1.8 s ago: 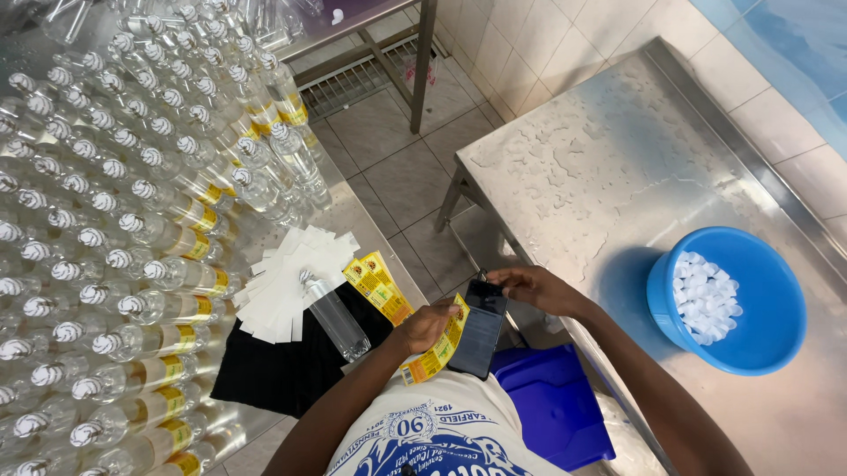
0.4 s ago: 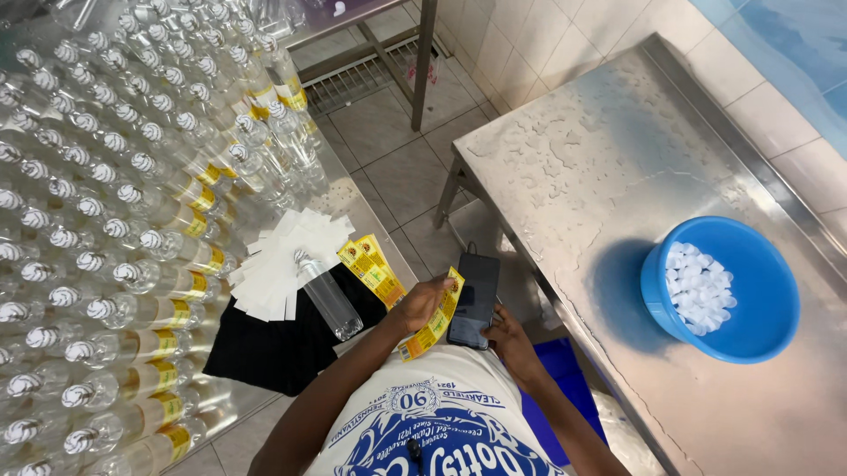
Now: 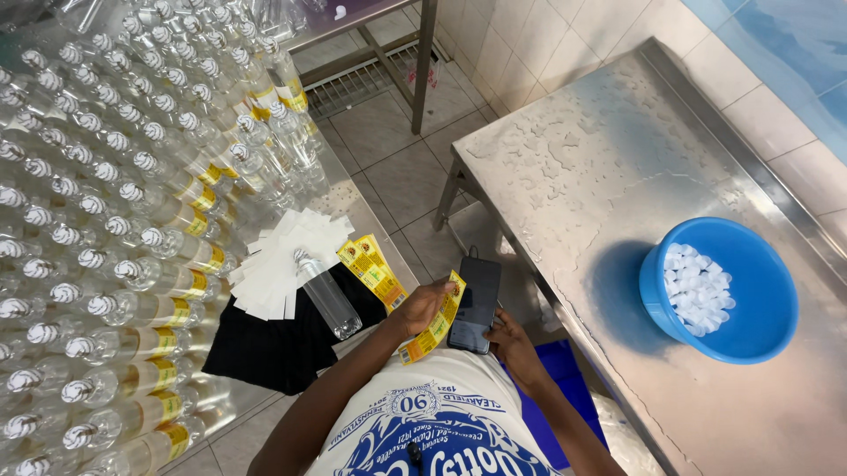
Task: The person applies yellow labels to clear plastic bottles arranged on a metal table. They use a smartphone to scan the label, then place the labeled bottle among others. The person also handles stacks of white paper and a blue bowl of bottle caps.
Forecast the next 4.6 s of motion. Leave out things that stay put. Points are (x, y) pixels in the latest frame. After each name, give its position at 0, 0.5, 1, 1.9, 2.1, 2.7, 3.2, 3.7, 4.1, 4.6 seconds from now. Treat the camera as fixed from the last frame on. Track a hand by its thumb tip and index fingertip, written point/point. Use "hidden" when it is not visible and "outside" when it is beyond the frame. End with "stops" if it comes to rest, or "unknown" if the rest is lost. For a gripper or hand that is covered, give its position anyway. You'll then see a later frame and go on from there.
black smartphone: (474, 304) (474, 309) (470, 309) (466, 306) (467, 306) (468, 309) (472, 331) (502, 330) (502, 346) (485, 409)
yellow label: (437, 321) (435, 325) (431, 326) (429, 322) (429, 323) (430, 325) (434, 332) (439, 337) (419, 361) (408, 390)
left hand: (462, 288)/(475, 277) (462, 292)/(473, 279) (458, 293)/(472, 279) (455, 289)/(471, 278) (456, 289)/(470, 278) (456, 292)/(471, 280) (465, 309)/(485, 302) (473, 315)/(491, 311) (463, 357)/(470, 357) (448, 401)/(454, 405)
right hand: (483, 342)/(479, 314) (481, 353)/(476, 319) (465, 357)/(472, 320) (473, 345)/(469, 318) (467, 348)/(466, 316) (496, 319)/(496, 302) (505, 306)/(458, 291) (539, 356)/(509, 317) (527, 377)/(517, 388) (505, 438)/(505, 436)

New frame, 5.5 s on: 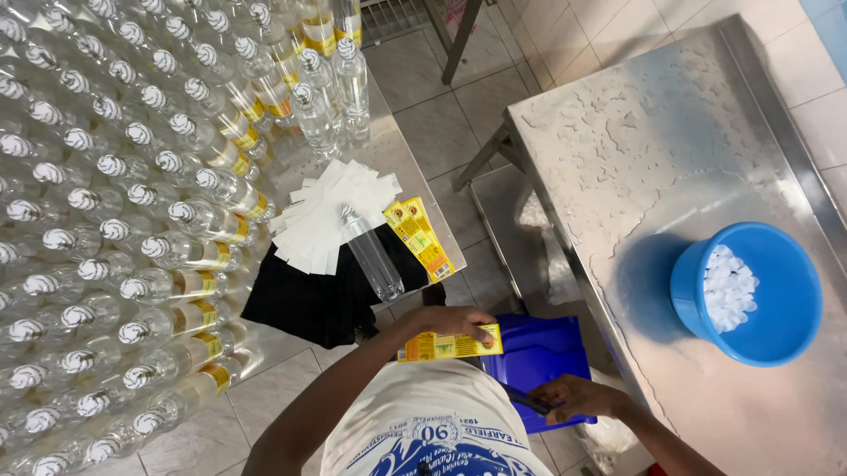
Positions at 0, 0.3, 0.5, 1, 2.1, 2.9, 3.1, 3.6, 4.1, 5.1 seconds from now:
yellow label: (450, 344) (437, 350) (450, 347) (474, 354) (441, 317) (349, 339) (356, 369) (343, 420) (351, 428) (327, 438)
left hand: (497, 349)/(489, 352) (480, 351)/(481, 352) (497, 355)/(489, 359) (515, 363)/(514, 365) (467, 294)/(460, 280) (348, 318)/(354, 324) (381, 352)/(389, 349) (371, 420)/(386, 418) (364, 440)/(378, 440) (366, 427)/(369, 430)
right hand: (547, 429)/(527, 413) (560, 424)/(562, 415) (563, 416)/(557, 421) (551, 424)/(536, 419) (512, 372)/(516, 380) (466, 362)/(451, 342) (443, 368)/(438, 365) (442, 429)/(436, 422) (405, 386)/(398, 382) (366, 379)/(355, 398)

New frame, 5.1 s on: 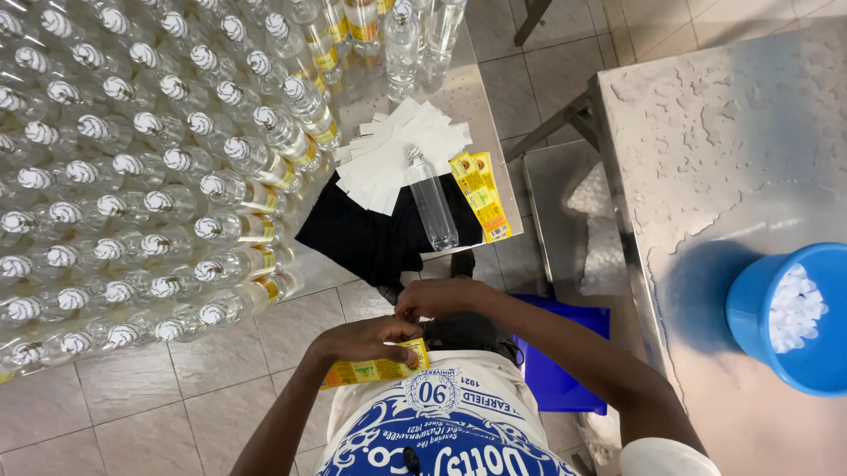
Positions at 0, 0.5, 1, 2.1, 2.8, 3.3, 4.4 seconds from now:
yellow label: (377, 366) (377, 358) (402, 310) (510, 178) (473, 205) (467, 210) (474, 191)
left hand: (416, 364)/(416, 367) (416, 344)/(422, 345) (427, 292)/(430, 295) (513, 206)/(496, 175) (455, 214)/(455, 203) (445, 216)/(447, 206) (447, 200)/(449, 192)
right hand: (410, 322)/(398, 338) (447, 333)/(435, 317) (457, 313)/(449, 304) (500, 200)/(502, 180) (472, 225)/(478, 195) (464, 223)/(463, 201) (480, 194)/(489, 206)

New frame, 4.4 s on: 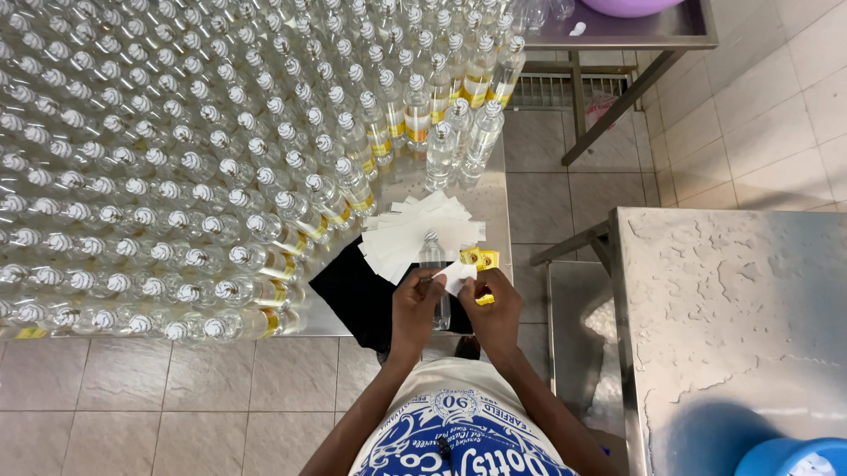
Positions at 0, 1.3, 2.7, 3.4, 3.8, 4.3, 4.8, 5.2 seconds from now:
yellow label: (466, 282) (480, 301) (492, 271) (419, 274) (384, 300) (360, 302) (430, 306) (437, 303)
left hand: (440, 283)/(446, 277) (469, 294)/(469, 271) (505, 289)/(494, 256) (408, 297)/(411, 284) (387, 317)/(375, 306) (346, 322)/(358, 315) (420, 314)/(420, 315) (426, 305)/(414, 306)
right hand: (471, 285)/(476, 298) (481, 281)/(474, 278) (532, 264)/(530, 261) (443, 285)/(442, 278) (403, 306)/(403, 303) (434, 285)/(427, 275) (454, 312)/(458, 318) (450, 307)/(454, 314)

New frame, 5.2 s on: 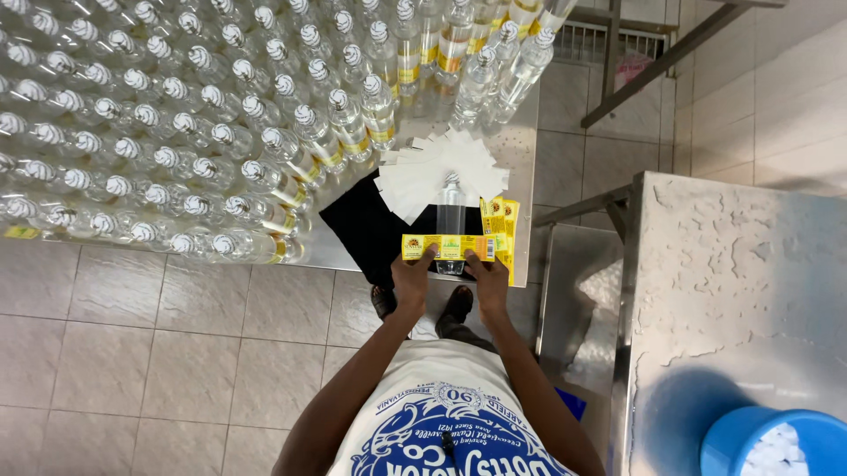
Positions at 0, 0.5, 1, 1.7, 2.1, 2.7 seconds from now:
yellow label: (453, 247) (453, 247) (453, 248) (451, 248) (456, 248) (470, 238)
clear plastic bottle: (450, 223) (450, 223) (450, 223) (450, 223) (453, 224) (450, 202)
left hand: (441, 248)/(428, 249) (444, 248)/(436, 260) (446, 251)/(436, 258) (447, 249)/(435, 256) (441, 245)/(430, 245) (475, 251)/(434, 232)
right hand: (467, 252)/(469, 260) (468, 249)/(471, 267) (467, 251)/(472, 268) (465, 254)/(467, 259) (449, 259)/(472, 255) (458, 262)/(482, 246)

